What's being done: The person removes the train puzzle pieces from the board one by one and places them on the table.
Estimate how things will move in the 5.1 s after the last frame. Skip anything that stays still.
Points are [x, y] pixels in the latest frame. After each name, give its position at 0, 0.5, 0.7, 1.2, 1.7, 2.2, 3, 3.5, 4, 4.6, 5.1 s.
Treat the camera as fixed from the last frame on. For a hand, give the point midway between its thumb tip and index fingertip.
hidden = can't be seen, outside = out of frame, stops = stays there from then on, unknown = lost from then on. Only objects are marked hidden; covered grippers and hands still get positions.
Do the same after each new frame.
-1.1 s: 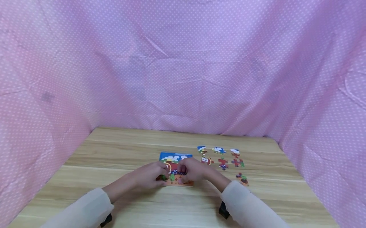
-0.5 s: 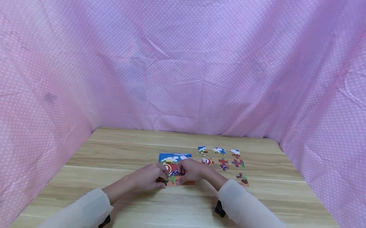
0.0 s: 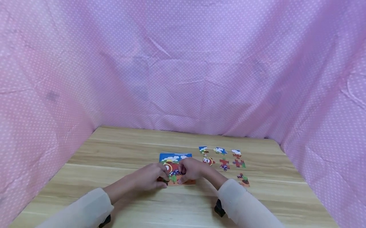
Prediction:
puzzle edge piece with small cactus and train wheels: [176, 180] [176, 179] [176, 179] [178, 176] [189, 174] [200, 174] [223, 178] [227, 180] stops
left hand: [166, 187] [164, 187] [164, 187] [165, 187] [165, 187] [165, 187] [165, 186] [165, 186] [166, 187] [165, 187] [164, 180]
right hand: [177, 179] [176, 179] [176, 179] [179, 174] [189, 170] [202, 170] [228, 175] [231, 178] [230, 180] [228, 177] [216, 169]

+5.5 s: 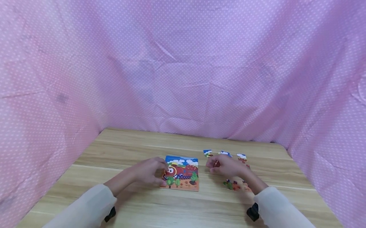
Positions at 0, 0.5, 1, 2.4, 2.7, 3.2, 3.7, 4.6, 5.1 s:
puzzle corner piece with round green cactus: [168, 182] [168, 182] [168, 182] [168, 181] [169, 180] [176, 175] [193, 172] [214, 178] [216, 181]
right hand: [208, 170] [191, 172] [178, 177] [171, 181] [170, 178] [177, 171] [194, 168] [216, 174] [216, 177]

